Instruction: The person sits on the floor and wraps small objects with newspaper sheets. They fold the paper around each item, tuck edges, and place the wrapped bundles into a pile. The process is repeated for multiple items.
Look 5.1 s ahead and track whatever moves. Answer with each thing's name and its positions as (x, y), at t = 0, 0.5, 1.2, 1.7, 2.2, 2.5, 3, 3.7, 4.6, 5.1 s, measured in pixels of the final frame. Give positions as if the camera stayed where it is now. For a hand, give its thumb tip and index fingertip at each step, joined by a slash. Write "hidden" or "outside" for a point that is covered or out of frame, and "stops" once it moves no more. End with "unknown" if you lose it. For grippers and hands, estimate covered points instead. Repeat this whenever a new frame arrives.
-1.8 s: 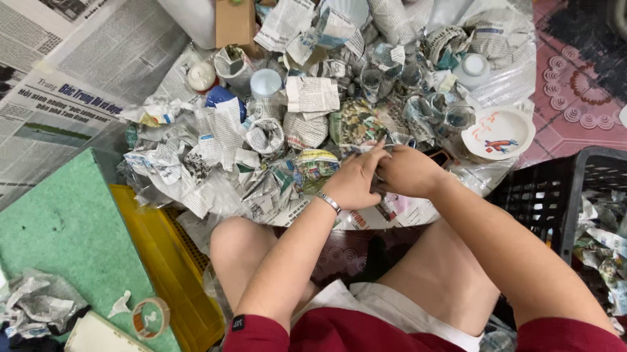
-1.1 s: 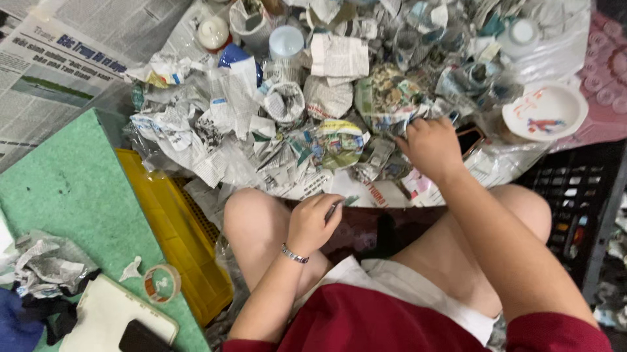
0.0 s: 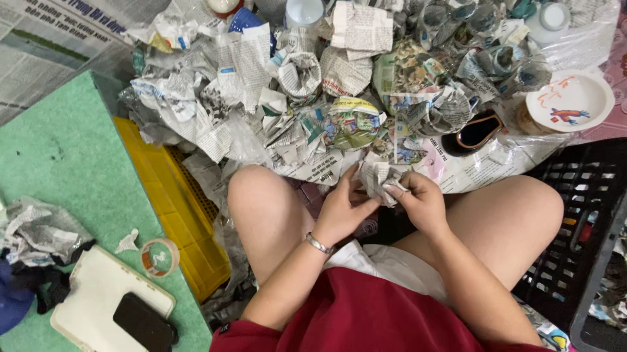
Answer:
long newspaper strip with blue headline: (380, 178) (374, 182) (357, 200) (377, 177) (407, 174) (372, 191) (387, 189) (350, 161) (457, 74) (455, 77)
left hand: (374, 197)/(354, 163) (359, 200)/(344, 164) (346, 193)/(339, 170) (346, 201)/(353, 188) (343, 204)/(338, 181) (368, 226)/(344, 178) (373, 230)/(373, 222) (322, 177)/(328, 177) (342, 151)/(345, 144) (342, 160)/(345, 156)
right hand: (390, 187)/(402, 191) (401, 182)/(406, 186) (364, 222)/(364, 185) (407, 173)/(406, 183) (475, 154)/(463, 148) (411, 174)/(399, 172) (423, 133)/(427, 144) (545, 41)/(551, 23) (451, 45)/outside outside

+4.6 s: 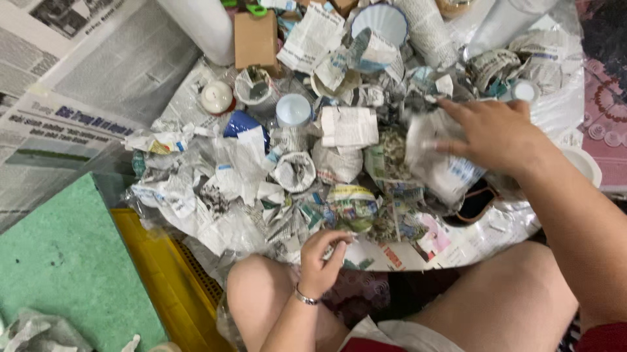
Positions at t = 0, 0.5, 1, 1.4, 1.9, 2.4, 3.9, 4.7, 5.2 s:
small tan cup with white interior: (456, 6) outside outside (438, 90) (399, 250) (442, 250) (446, 244) stops
newspaper sheet with colour photo: (400, 223) (400, 223) (400, 223) (400, 223) (400, 223) (399, 227) (374, 253) (368, 267) (370, 267)
small crumpled newspaper wad: hidden hidden hidden hidden (401, 248) (444, 246) stops
left hand: (343, 241)/(346, 235) (343, 243)/(346, 238) (344, 269)/(347, 266) (345, 257)/(348, 250) (357, 275)/(358, 264) (371, 250)/(378, 222) (335, 266)/(344, 252) (335, 277)/(313, 257) (358, 291)/(354, 282)
right hand: (433, 141)/(441, 94) (449, 1)/outside (463, 8)/outside (443, 56)/(447, 49) (410, 276)/(399, 264) (442, 271)/(439, 267) (396, 260)/(396, 254) (407, 260)/(404, 249) (392, 293)/(399, 241)

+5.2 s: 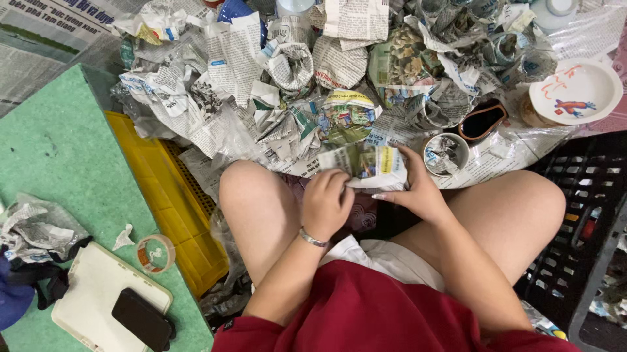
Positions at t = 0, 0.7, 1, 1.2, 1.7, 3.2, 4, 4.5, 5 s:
newspaper sheet with colour photo: (364, 166) (342, 185) (345, 178) (347, 176) (346, 159) (238, 223) (247, 199) (245, 199) (247, 206)
left hand: (350, 186)/(347, 178) (302, 177)/(307, 164) (316, 176)/(319, 168) (326, 183)/(330, 174) (333, 179)/(332, 169) (277, 250)/(262, 226) (292, 250)/(271, 221) (287, 242)/(275, 214) (288, 241)/(277, 217)
right hand: (384, 198)/(398, 150) (422, 165)/(423, 153) (425, 171)/(419, 168) (433, 162)/(425, 168) (381, 178)/(417, 134) (312, 225)/(312, 204) (316, 228)/(312, 218) (304, 244)/(301, 231) (319, 287)/(297, 268)

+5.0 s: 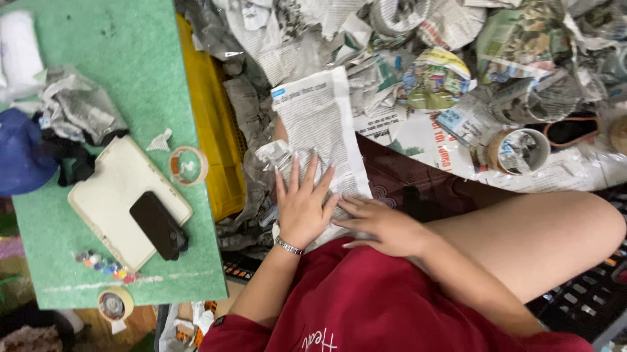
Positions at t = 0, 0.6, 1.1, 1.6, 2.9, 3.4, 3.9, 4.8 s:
small tan cup with white interior: (518, 152) (518, 152) (518, 152) (518, 152) (335, 168) (338, 174) (337, 178) (332, 176)
newspaper sheet with colour photo: (317, 142) (321, 140) (323, 142) (323, 142) (320, 123) (325, 126) (322, 164) (320, 180)
left hand: (337, 193)/(333, 167) (339, 195)/(334, 166) (339, 195)/(334, 167) (340, 194)/(335, 165) (349, 209)/(329, 169) (347, 199)/(326, 179) (342, 196)/(325, 173) (294, 164)/(287, 141)
right hand: (354, 247)/(336, 223) (512, 160)/(534, 150) (531, 154)/(546, 152) (590, 142)/(626, 130) (348, 195)/(331, 183) (361, 129)/(374, 105) (359, 168)/(349, 160) (347, 192)/(330, 181)

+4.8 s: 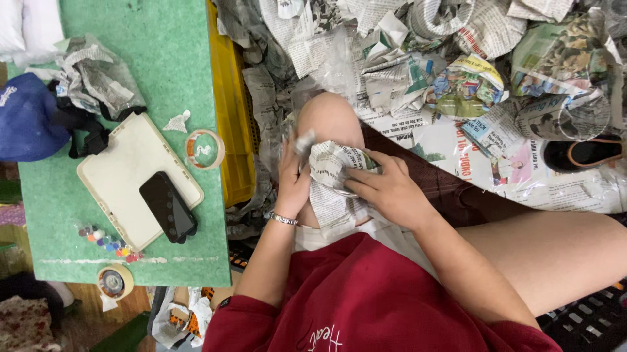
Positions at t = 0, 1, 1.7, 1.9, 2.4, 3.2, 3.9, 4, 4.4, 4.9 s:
small tan cup with white interior: (345, 176) (345, 168) (343, 168) (340, 168) (343, 164) (355, 160) (358, 159) (355, 157) (353, 163) (352, 177)
newspaper sheet with colour photo: (336, 179) (347, 177) (343, 180) (339, 180) (342, 171) (355, 160) (358, 158) (355, 157) (354, 163) (352, 183)
left hand: (309, 161)/(305, 136) (351, 198)/(345, 169) (336, 182)/(343, 171) (338, 182)/(339, 170) (334, 199)/(331, 143) (350, 165)/(352, 152) (351, 144)/(350, 136) (350, 143)/(354, 130) (350, 145)/(359, 125) (370, 165)/(375, 133)
right hand: (364, 195)/(347, 182) (394, 184)/(389, 154) (345, 179)/(358, 169) (354, 210)/(353, 178) (349, 192)/(353, 171) (366, 172)/(363, 161) (368, 156)/(371, 147) (366, 155)/(371, 153) (344, 191)/(360, 175) (341, 198)/(336, 171)

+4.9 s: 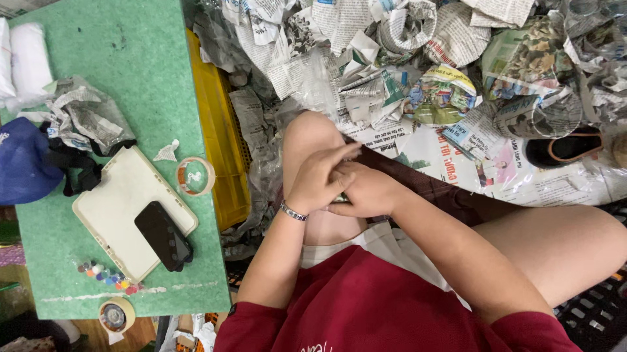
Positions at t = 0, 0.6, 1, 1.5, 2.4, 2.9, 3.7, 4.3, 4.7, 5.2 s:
small tan cup with white interior: (340, 190) (335, 185) (332, 182) (350, 189) (441, 203) (452, 201) (554, 177) (551, 179) (553, 174) (553, 174)
newspaper sheet with colour photo: (340, 196) (334, 186) (331, 179) (348, 189) (441, 203) (452, 201) (557, 173) stops
newspaper piece with light blue patch: (473, 133) (473, 133) (473, 133) (473, 133) (473, 133) (473, 133) (473, 133) (480, 154) (433, 184) (420, 202)
left hand: (355, 177)/(357, 146) (363, 200)/(359, 146) (339, 210)/(334, 157) (354, 204)/(349, 165) (446, 216)/(452, 182) (462, 225)/(463, 174) (471, 181)/(485, 140) (457, 159)/(443, 162) (417, 188)/(414, 178) (376, 173)/(381, 171)
right hand: (331, 211)/(324, 185) (333, 216)/(324, 192) (331, 213)/(328, 197) (344, 216)/(352, 187) (459, 192)/(446, 198) (466, 186)/(453, 182) (523, 193)/(531, 193) (501, 191)/(530, 176) (451, 206)/(461, 186) (455, 214)/(461, 190)

